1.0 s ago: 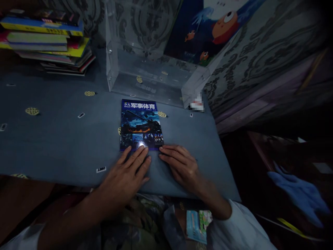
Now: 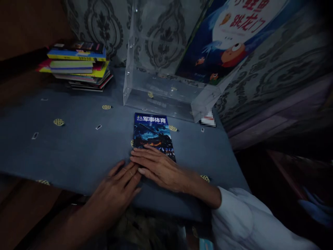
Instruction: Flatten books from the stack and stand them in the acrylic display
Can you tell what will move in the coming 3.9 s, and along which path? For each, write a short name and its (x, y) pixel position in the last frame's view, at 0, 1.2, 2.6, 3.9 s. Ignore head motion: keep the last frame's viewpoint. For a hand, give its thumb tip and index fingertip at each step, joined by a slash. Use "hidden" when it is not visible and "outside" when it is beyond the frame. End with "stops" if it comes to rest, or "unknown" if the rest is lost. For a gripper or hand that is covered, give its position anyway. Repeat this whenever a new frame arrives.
dark blue book with white Chinese title: (153, 136) (153, 139) (155, 137) (185, 133)
left hand: (138, 185)/(144, 173) (137, 179)/(145, 170) (148, 119)/(148, 119) (169, 102)/(177, 105)
right hand: (139, 171)/(129, 160) (158, 131)/(157, 121) (164, 148)/(165, 130) (216, 131)/(198, 114)

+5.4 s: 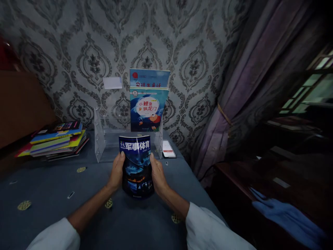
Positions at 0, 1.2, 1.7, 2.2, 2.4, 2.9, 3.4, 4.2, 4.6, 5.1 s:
dark blue book with white Chinese title: (137, 167) (138, 137) (148, 115) (148, 119) (151, 119) (150, 123) (148, 127) (148, 127) (150, 129) (150, 129)
left hand: (124, 150)/(131, 147) (125, 146)/(129, 126) unknown
right hand: (151, 153)/(139, 159) (151, 139)/(146, 136) (162, 118)/(163, 102) unknown

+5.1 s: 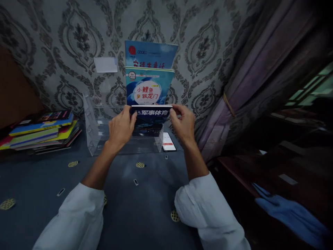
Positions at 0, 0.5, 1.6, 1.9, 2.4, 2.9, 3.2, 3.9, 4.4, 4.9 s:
black book with pink trim: (47, 117) (47, 117) (48, 117) (48, 117) (48, 120) (45, 121) (38, 123) (37, 128) (35, 130) (39, 140)
left hand: (135, 113)/(132, 110) (118, 122)/(115, 118) (73, 125)/(60, 116) (72, 123)/(60, 117) (68, 128)/(57, 119) (54, 129)/(52, 128) (36, 134)/(38, 128) (37, 140)/(42, 131) (44, 140)/(47, 129) (45, 157)/(52, 141)
right hand: (171, 110)/(168, 107) (172, 109)/(169, 103) (173, 105)/(166, 100) (170, 106)/(164, 101) (169, 107)/(162, 102) (167, 108)/(159, 103) (161, 109)/(154, 105) (122, 188)/(117, 187) stops

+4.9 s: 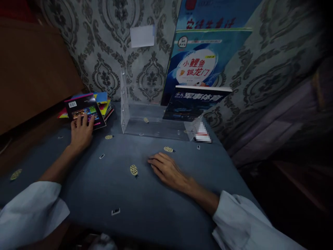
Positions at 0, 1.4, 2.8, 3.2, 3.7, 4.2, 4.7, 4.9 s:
black book with pink trim: (86, 113) (99, 146) (148, 169) (157, 167) (157, 166) stops
left hand: (90, 128)/(94, 115) (102, 136)/(100, 129) (154, 155)/(151, 143) (152, 150)/(155, 143) (149, 149)/(153, 142) stops
right hand: (151, 165)/(146, 163) (151, 165)/(146, 163) (172, 156)/(167, 149) (176, 155)/(171, 147) (175, 155)/(171, 144) (177, 157)/(170, 147) (176, 160)/(170, 147) (175, 159)/(169, 150)

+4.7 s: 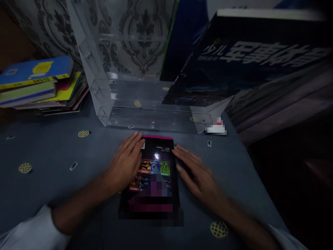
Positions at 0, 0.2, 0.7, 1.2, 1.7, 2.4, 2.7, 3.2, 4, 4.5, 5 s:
black book with pink trim: (152, 175) (152, 172) (154, 166) (153, 165) (148, 170) (149, 171) (149, 171) (149, 169) (149, 171) (150, 173) (150, 175)
left hand: (139, 152)/(146, 141) (138, 151)/(145, 141) (140, 154)/(143, 145) (140, 152)/(145, 143) (151, 151)/(159, 141) (160, 151)/(171, 142) (160, 151)/(170, 141) (161, 151)/(171, 142) (169, 157)/(176, 145) (168, 163)/(176, 156) (165, 168)/(175, 158)
right hand: (178, 166)/(169, 149) (177, 165)/(168, 151) (172, 142)/(167, 133) (173, 142)/(167, 133) (175, 144)/(167, 132) (175, 148)/(166, 135) (174, 149)/(165, 137) (175, 157)/(166, 141) (181, 175)/(165, 158) (181, 178)/(164, 167) (166, 214)/(163, 183)

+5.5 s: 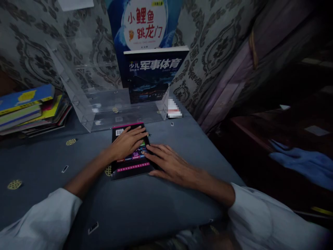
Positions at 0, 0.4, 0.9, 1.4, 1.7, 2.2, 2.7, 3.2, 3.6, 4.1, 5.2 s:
left hand: (142, 141)/(148, 134) (143, 144)/(150, 140) (145, 151)/(152, 145) (146, 156)/(153, 153) (146, 159)/(154, 155) (149, 176)/(158, 166) (147, 194)/(157, 181) (145, 200)/(150, 183) (117, 204)/(126, 186) (113, 202)/(123, 187) (112, 198)/(120, 189)
right hand: (148, 173)/(142, 156) (148, 173)/(142, 156) (149, 172)/(144, 159) (151, 171)/(147, 165) (155, 167)/(148, 168) (160, 157)/(150, 157) (154, 167)/(146, 166) (157, 181)/(145, 174) (156, 181)/(145, 174) (119, 203)/(104, 182) (126, 140)/(121, 133)

